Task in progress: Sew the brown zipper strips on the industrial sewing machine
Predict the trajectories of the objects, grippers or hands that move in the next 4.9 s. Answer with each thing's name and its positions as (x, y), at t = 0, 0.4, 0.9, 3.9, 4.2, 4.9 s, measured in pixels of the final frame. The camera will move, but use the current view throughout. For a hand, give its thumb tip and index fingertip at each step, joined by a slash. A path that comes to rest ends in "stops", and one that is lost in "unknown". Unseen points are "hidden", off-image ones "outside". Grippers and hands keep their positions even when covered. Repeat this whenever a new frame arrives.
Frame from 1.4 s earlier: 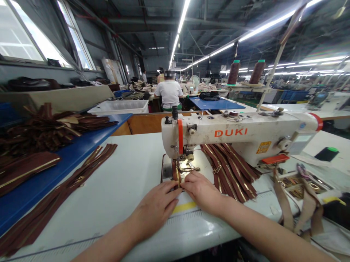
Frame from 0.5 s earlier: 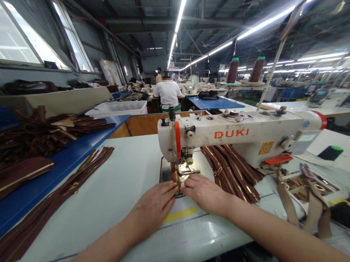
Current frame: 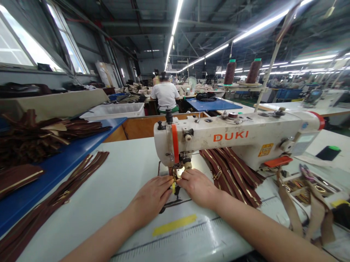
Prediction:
brown zipper strip with gold teeth: (173, 173) (172, 172) (171, 172) (167, 193) (124, 214) (72, 250)
right hand: (181, 187)/(179, 187) (182, 186)/(181, 186) (184, 185)/(181, 188) (164, 189)/(157, 186) (173, 193)/(166, 189) (172, 194)/(171, 197)

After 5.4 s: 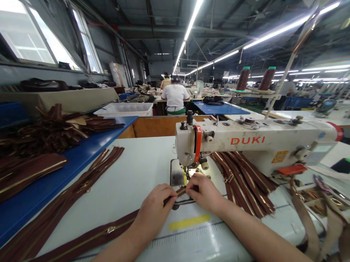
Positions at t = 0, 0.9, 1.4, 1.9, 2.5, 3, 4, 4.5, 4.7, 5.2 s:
brown zipper strip with gold teeth: (103, 232) (103, 235) (182, 247) (180, 244) (191, 234) (190, 231) (191, 227) (191, 225) stops
left hand: (174, 196)/(178, 201) (174, 201)/(183, 199) (181, 202)/(189, 205) (173, 208)/(187, 201) (180, 198)/(190, 190) (180, 193)/(190, 186) (183, 195)/(192, 186) (184, 193)/(192, 184) stops

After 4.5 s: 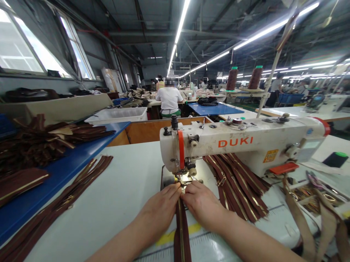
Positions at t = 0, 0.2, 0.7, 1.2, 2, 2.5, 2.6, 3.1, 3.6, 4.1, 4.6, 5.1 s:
brown zipper strip with gold teeth: (182, 237) (183, 236) (183, 236) (182, 238) (186, 248) (191, 253) (191, 253) (191, 253) (189, 251) stops
left hand: (175, 202)/(184, 191) (175, 200)/(184, 190) (173, 200)/(184, 192) (175, 199)/(185, 195) outside/(196, 257) (186, 258)/(202, 245) (187, 258)/(203, 247) (188, 257)/(202, 254) (183, 247)/(198, 240) (181, 229)/(192, 227) (181, 229)/(190, 228) (180, 229)/(190, 223)
right hand: (182, 200)/(184, 204) (183, 199)/(184, 201) (183, 199)/(183, 201) (183, 198)/(183, 201) (195, 226)/(191, 232) (195, 226)/(190, 238) (195, 228)/(190, 239) (193, 228)/(189, 237) (191, 237)/(188, 233) (198, 229)/(192, 229) (194, 238)/(194, 236) (194, 234)/(190, 229)

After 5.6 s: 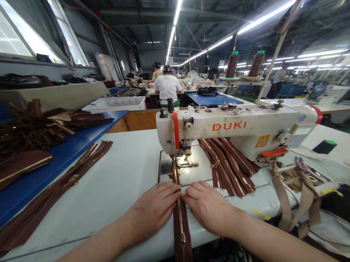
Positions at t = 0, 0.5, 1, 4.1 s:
brown zipper strip with gold teeth: (180, 215) (179, 202) (176, 185) (66, 160)
left hand: (175, 203)/(184, 197) (174, 194)/(182, 189) (173, 182)/(178, 174) unknown
right hand: (187, 205)/(184, 204) (186, 195)/(185, 196) (182, 178)/(181, 177) (244, 157)/(239, 158)

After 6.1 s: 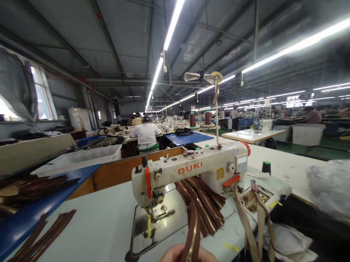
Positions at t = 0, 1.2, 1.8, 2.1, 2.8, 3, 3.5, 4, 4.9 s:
brown zipper strip with gold teeth: hidden hidden hidden hidden (143, 244) (144, 243) (147, 236) stops

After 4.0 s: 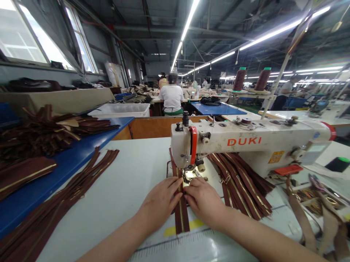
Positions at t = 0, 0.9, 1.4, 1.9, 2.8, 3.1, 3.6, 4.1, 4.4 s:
left hand: (180, 193)/(184, 181) (179, 194)/(184, 187) (181, 189)/(186, 183) (181, 190)/(185, 183) (186, 196)/(188, 186) stops
right hand: (187, 195)/(184, 197) (185, 196)/(183, 197) (196, 170)/(192, 172) (180, 171)/(178, 170) (181, 171)/(180, 172) (181, 170)/(179, 169) (182, 170)/(179, 171) (182, 169)/(178, 171) (186, 169)/(179, 171)

